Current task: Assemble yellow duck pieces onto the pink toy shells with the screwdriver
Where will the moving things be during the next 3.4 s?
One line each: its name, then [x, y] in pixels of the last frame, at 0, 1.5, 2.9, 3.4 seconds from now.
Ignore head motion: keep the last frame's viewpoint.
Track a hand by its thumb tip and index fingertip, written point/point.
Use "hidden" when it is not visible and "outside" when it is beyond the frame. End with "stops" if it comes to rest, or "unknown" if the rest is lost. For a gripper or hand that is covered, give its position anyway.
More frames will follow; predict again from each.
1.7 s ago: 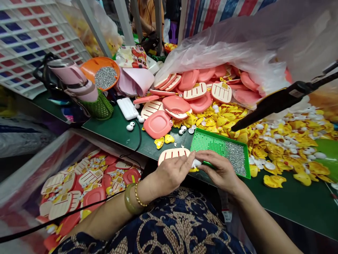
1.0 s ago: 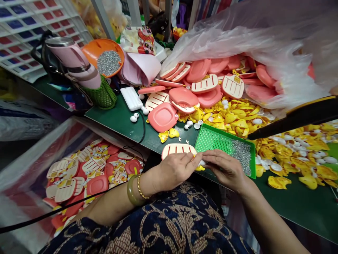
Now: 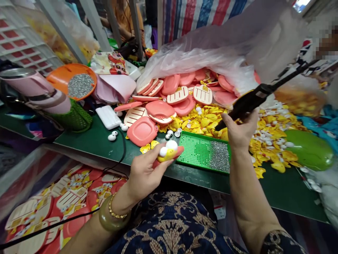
pink toy shell with cream slotted face: [177, 152] [190, 169] stops
black electric screwdriver: [246, 104] [250, 140] [215, 129] [234, 135]
yellow duck head piece: [168, 155] [190, 147] stops
white duck eyes piece: [168, 147] [187, 143] [184, 144] [187, 143]
left hand: [170, 159]/[170, 143] [192, 149]/[189, 150] stops
right hand: [226, 114]/[244, 103] [231, 150]/[231, 135] [204, 149]/[206, 126] [225, 144]/[226, 131]

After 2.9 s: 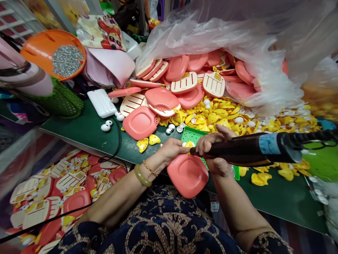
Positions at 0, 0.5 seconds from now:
black electric screwdriver: [248, 149] [265, 152]
right hand: [215, 162]/[219, 130] [240, 155]/[243, 136]

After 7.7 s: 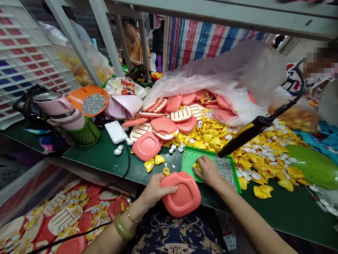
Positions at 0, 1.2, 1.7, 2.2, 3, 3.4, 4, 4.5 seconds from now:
pink toy shell with yellow ring: [181, 194] [195, 200] [192, 200] [187, 199] [172, 196] [171, 195] [185, 192] [195, 186]
yellow duck beak piece: [197, 167] [199, 171] [196, 171] [188, 169] [169, 167] [167, 167] [183, 165] [194, 160]
white duck eyes piece: [172, 149] [172, 149] [172, 149] [172, 149] [172, 149] [172, 150] [209, 154] [200, 154]
left hand: [179, 189]/[177, 187] [193, 185]/[192, 180] [191, 185]/[188, 180] [187, 183]/[190, 175] [170, 180]/[174, 172] [168, 178]/[172, 171] [184, 176]/[185, 169] [197, 170]/[195, 166]
right hand: [194, 166]/[194, 164] [205, 169]/[199, 169] [200, 166]/[197, 170] [189, 173]/[184, 173] [202, 127]/[204, 125] [172, 150]/[170, 152] [217, 160]/[218, 153] [239, 180]/[240, 170]

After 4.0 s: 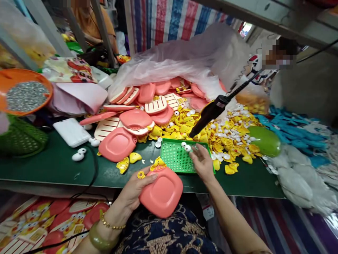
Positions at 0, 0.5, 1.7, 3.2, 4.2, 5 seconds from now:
pink toy shell with yellow ring: [161, 192] [172, 183] [161, 195] [167, 200] [168, 201] [168, 203]
yellow duck beak piece: [158, 164] [169, 157] [157, 166] hidden hidden hidden
yellow duck head piece: hidden [216, 163] [182, 166] [165, 172] [169, 172] [170, 177]
white duck eyes piece: [186, 147] [177, 148] stops
left hand: [159, 175]/[161, 167] [173, 167]/[172, 162] [159, 177]/[163, 171] [168, 182]/[171, 170] [173, 183]/[176, 172] [170, 184]/[175, 179]
right hand: [193, 152]/[194, 145] [213, 166]/[214, 157] [186, 168]/[179, 164] [171, 176]/[162, 167] [176, 176]/[172, 165] [170, 182]/[170, 181]

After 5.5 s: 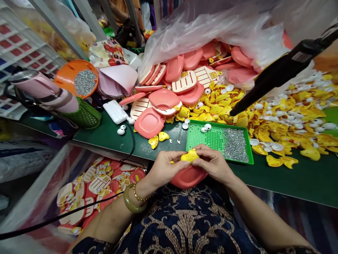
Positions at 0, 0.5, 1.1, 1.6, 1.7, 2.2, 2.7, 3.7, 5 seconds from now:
pink toy shell with yellow ring: [188, 174] [192, 170] [183, 169] [174, 169] [174, 170] [172, 170] [182, 170] [185, 162] [212, 180]
pink toy shell: [191, 94] [191, 94] [185, 91] [207, 75] stops
green screw tray: [219, 142] [219, 142] [219, 142] [219, 142] [219, 142] [219, 142] [219, 142] [219, 142] [214, 137]
yellow duck head piece: [190, 156] [193, 148] [181, 149] [171, 149] [171, 149] [169, 151] [182, 154] [206, 173] [210, 155]
white duck eyes piece: [206, 128] [206, 128] [206, 128] [206, 128] [206, 128] [206, 128] [202, 128] [205, 173] [223, 155]
left hand: [192, 163]/[192, 155] [197, 154]/[199, 151] [182, 154]/[185, 151] [173, 153]/[177, 149] [172, 153]/[177, 149] [171, 156]/[174, 152] [183, 158]/[187, 150] [200, 178]/[209, 160] [218, 162]/[212, 155]
right hand: [192, 162]/[189, 156] [194, 153]/[190, 153] [189, 84]/[197, 79] [213, 83]/[215, 76] [213, 87]/[210, 84] [204, 110]/[198, 109] [203, 130]/[198, 127] [213, 167]/[201, 161] [255, 146]/[246, 152]

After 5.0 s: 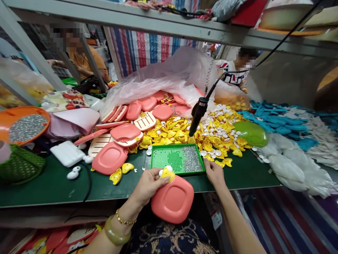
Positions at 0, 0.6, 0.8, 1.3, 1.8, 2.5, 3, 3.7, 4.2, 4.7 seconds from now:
pink toy shell with yellow ring: [173, 199] [155, 208] [151, 211] [154, 205] [152, 203] [154, 205] [157, 201] [152, 213] hidden hidden
green screw tray: [177, 159] [178, 168] [177, 169] [180, 169] stops
yellow duck head piece: [168, 175] [147, 181] [143, 180] [148, 177] [147, 175] [146, 179] [147, 177] [131, 223] hidden hidden
white duck eyes piece: [165, 170] [147, 175] [141, 173] [143, 166] [142, 165] [139, 175] [144, 171] [135, 208] hidden hidden
left hand: [172, 179]/[171, 176] [148, 186]/[150, 183] [142, 185]/[145, 183] [146, 180]/[152, 179] [144, 179]/[150, 178] [144, 183]/[150, 180] [146, 181]/[151, 178] [130, 233]/[136, 208] unknown
right hand: [205, 159]/[204, 167] [199, 161]/[196, 158] [192, 160]/[191, 157] [197, 171]/[196, 169] [176, 162]/[181, 162] [163, 171]/[164, 170] [175, 162]/[177, 162] [164, 168]/[164, 167] [165, 177]/[165, 175] [199, 159]/[199, 158]

